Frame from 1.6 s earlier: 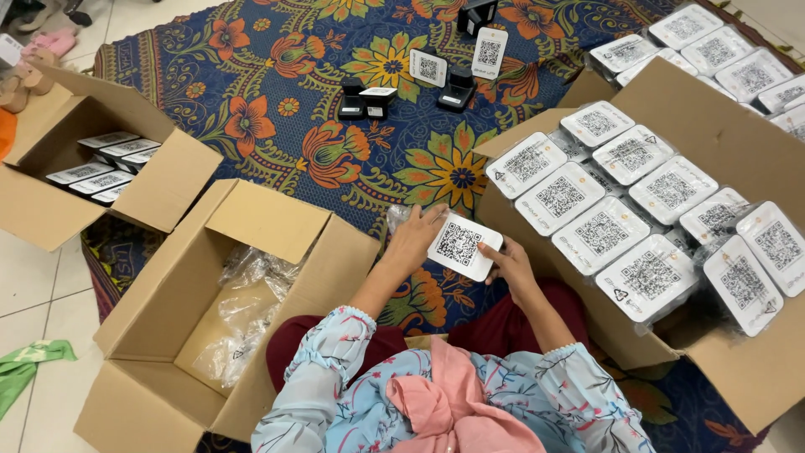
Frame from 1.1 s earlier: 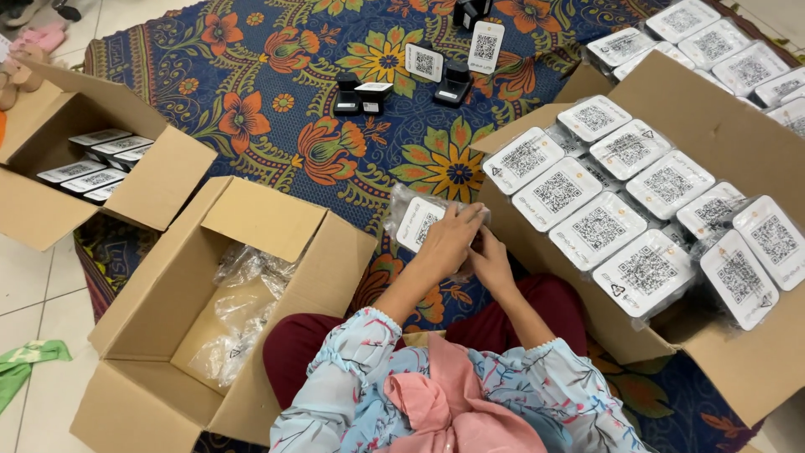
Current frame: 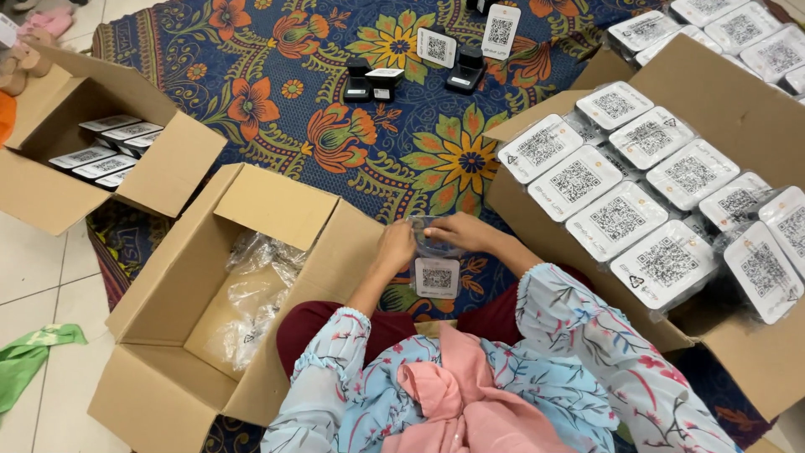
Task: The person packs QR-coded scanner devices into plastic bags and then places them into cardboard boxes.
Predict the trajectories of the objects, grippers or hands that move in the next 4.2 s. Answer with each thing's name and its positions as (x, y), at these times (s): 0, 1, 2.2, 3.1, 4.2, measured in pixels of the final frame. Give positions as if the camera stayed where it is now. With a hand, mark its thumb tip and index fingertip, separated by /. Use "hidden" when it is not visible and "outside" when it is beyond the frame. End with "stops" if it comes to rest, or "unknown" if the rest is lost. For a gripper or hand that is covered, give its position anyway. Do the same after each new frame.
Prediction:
QR-coded scanner device: (436, 273) (437, 260) (442, 246) (479, 223) (726, 296)
clear plastic bag: (435, 249) (433, 235) (440, 235) (476, 221) (719, 297)
left hand: (412, 230)/(411, 229) (394, 226)/(372, 195) (437, 223)/(432, 213) (459, 196)/(456, 194) (670, 271)/(666, 247)
right hand: (429, 234)/(430, 233) (477, 206)/(485, 185) (439, 225)/(441, 223) (475, 209)/(485, 191) (729, 301)/(742, 291)

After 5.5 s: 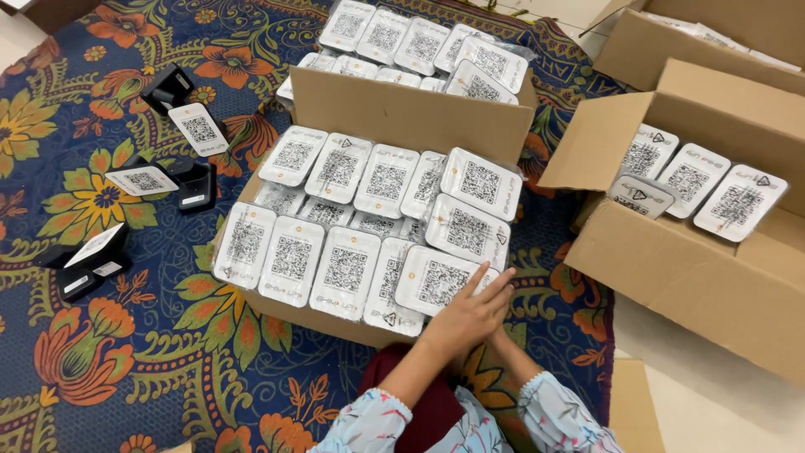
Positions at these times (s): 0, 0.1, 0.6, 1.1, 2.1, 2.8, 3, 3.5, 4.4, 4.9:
QR-coded scanner device: (440, 282) (424, 272) (403, 285) (403, 285) (412, 280) (400, 256) (394, 255) (367, 316) stops
clear plastic bag: (440, 282) (424, 272) (403, 285) (403, 285) (412, 280) (400, 256) (394, 255) (367, 316) stops
cardboard box full of bagged scanners: (375, 220) (375, 220) (375, 220) (351, 219) (350, 212) (343, 190) (338, 186) (326, 198) (333, 267) (333, 267)
left hand: (493, 315)/(505, 296) (473, 307)/(486, 294) (388, 278)/(366, 245) (335, 275)/(297, 292) (353, 257)/(314, 259) (335, 223)/(309, 216) (331, 217)/(305, 214) (319, 259)/(296, 243) outside outside
right hand: (464, 300)/(473, 276) (463, 283)/(480, 270) (461, 264)/(480, 247) (359, 314)/(343, 278) (356, 299)/(350, 268) (346, 270)/(332, 237) (346, 268)/(328, 235) (355, 273)/(326, 236) outside outside

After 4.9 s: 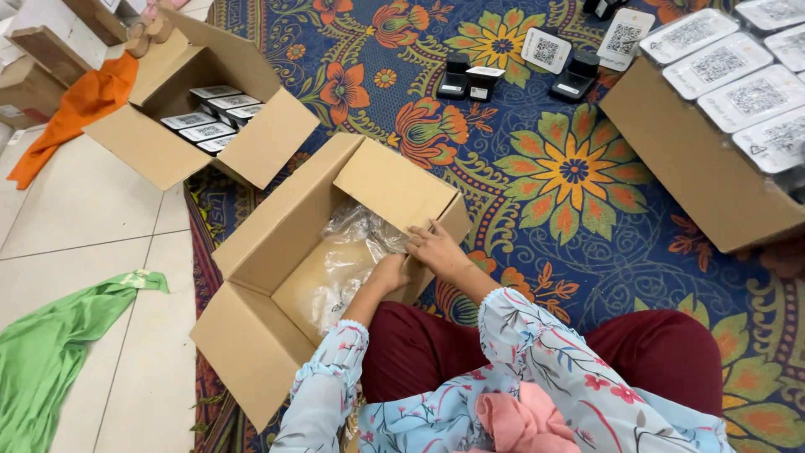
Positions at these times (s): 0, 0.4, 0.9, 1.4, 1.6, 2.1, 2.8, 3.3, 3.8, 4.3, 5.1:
cardboard box with loose plastic bags: (333, 264) (401, 199) (444, 147) (456, 150) (453, 139) (474, 139) (464, 141) (362, 154) (344, 160) (351, 157) (340, 155)
clear plastic bag: hidden hidden hidden hidden hidden hidden hidden hidden (378, 157) (354, 93) (469, 61)
left hand: (410, 280)/(406, 262) (458, 233)/(460, 220) (484, 204)/(487, 190) (495, 191)/(493, 179) (496, 188)/(497, 174) (532, 191)/(538, 175) (477, 200)/(471, 191) (415, 173)/(405, 174) (370, 127)/(360, 122) (349, 100)/(345, 94) (464, 82)/(468, 79)
right hand: (429, 257)/(412, 247) (484, 217)/(477, 207) (523, 184)/(519, 173) (521, 177)/(518, 155) (522, 166)/(516, 152) (558, 171)/(554, 152) (537, 171)/(529, 167) (428, 130)/(435, 125) (427, 141)/(416, 128) (408, 108)/(403, 116) (501, 64)/(506, 52)

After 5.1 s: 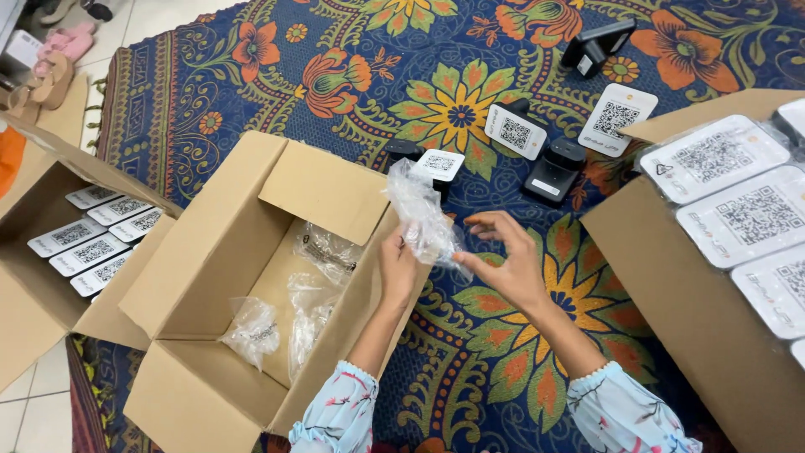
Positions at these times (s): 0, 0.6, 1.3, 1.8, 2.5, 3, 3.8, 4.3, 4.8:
QR-coded scanner device: (436, 170) (436, 170) (436, 170) (454, 180) (636, 150) (488, 242) (514, 227) (504, 221) (485, 240)
clear plastic bag: (421, 216) (476, 221) (428, 227) (428, 218) (465, 219) (413, 175) (445, 220) (433, 176) (520, 237)
left hand: (418, 232)/(424, 222) (434, 230)/(407, 206) (393, 221)/(405, 224) (408, 202)/(413, 197) (427, 212)/(455, 184) (423, 187)/(443, 161) (431, 197)/(452, 171) (461, 243)/(483, 219) (547, 270)/(576, 219)
right hand: (461, 243)/(467, 220) (515, 212)/(518, 211) (469, 171)/(467, 184) (464, 188)/(484, 174) (638, 193)/(622, 148) (521, 248)/(521, 208) (546, 237)/(528, 211) (525, 233)/(524, 214) (508, 264)/(513, 242)

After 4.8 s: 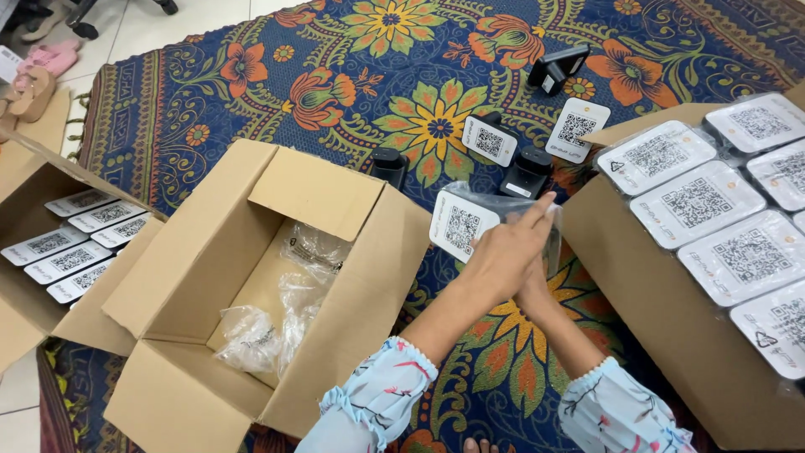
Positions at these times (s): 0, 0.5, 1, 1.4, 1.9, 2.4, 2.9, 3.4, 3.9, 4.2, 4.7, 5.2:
QR-coded scanner device: (465, 229) (457, 287) (456, 286) (455, 289) (461, 288) (324, 244) (242, 292) (238, 320) (226, 311) (205, 307) (204, 322) (204, 322)
clear plastic bag: (497, 224) (462, 262) (459, 275) (463, 270) (464, 286) (324, 244) (241, 287) (235, 316) (226, 309) (205, 307) (204, 321) (204, 321)
clear plastic bag: hidden hidden hidden hidden hidden hidden (290, 290) (290, 290) (290, 290) (272, 296) (252, 243) (342, 177)
left hand: (522, 252)/(545, 204) (441, 232)/(440, 225) (438, 270)/(430, 220) (450, 246)/(447, 249) (450, 253)/(447, 249) (293, 250)/(309, 244) (231, 296)/(213, 266) (219, 315)/(209, 317) (203, 305)/(197, 296) (250, 293)/(241, 275) (229, 226)/(232, 213) (279, 199)/(270, 171)
right hand: (487, 254)/(491, 234) (469, 239)/(470, 250) (482, 299)/(512, 228) (495, 295)/(518, 276) (468, 271)/(469, 261) (359, 252)/(376, 206) (263, 299)/(261, 275) (261, 313)/(258, 298) (253, 318)/(245, 293) (318, 276)/(312, 272) (281, 199)/(285, 194) (357, 128)/(362, 129)

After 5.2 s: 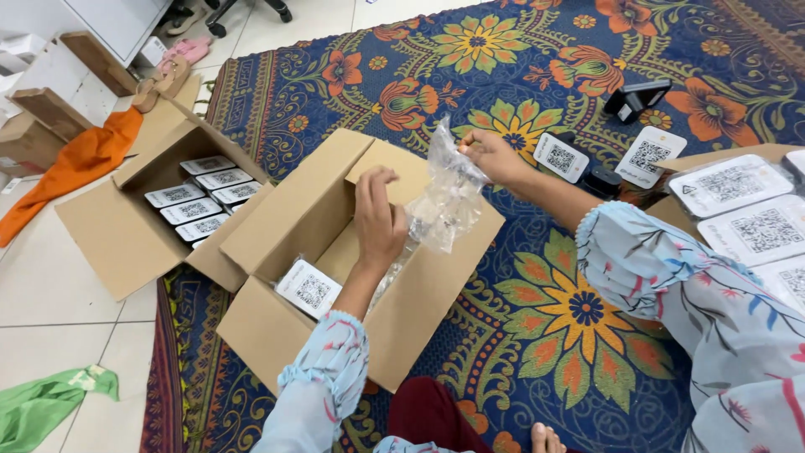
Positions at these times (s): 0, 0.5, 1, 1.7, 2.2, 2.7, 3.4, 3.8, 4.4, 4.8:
QR-coded scanner device: (455, 186) (454, 196) (454, 204) (462, 201) (478, 190) (550, 160) (552, 227) (556, 221) (496, 275) (512, 302)
clear plastic bag: (449, 189) (494, 168) (455, 112) (449, 124) (461, 123) (489, 139) (537, 177) (545, 188) (571, 252) (545, 268)
left hand: (387, 200)/(385, 176) (451, 202)/(456, 192) (403, 146)/(403, 140) (416, 153)/(416, 149) (429, 150)/(426, 145) (463, 136)/(456, 138) (530, 169)/(525, 166) (584, 236)/(586, 224) (551, 232)/(553, 232) (504, 238)/(519, 235)
right hand: (457, 148)/(460, 150) (506, 153)/(494, 157) (453, 224)/(457, 202) (467, 229)/(457, 206) (476, 216)/(481, 187) (569, 167)/(560, 170) (589, 226)/(576, 222) (593, 238)/(586, 226) (529, 270)/(533, 269) (537, 257)/(532, 271)

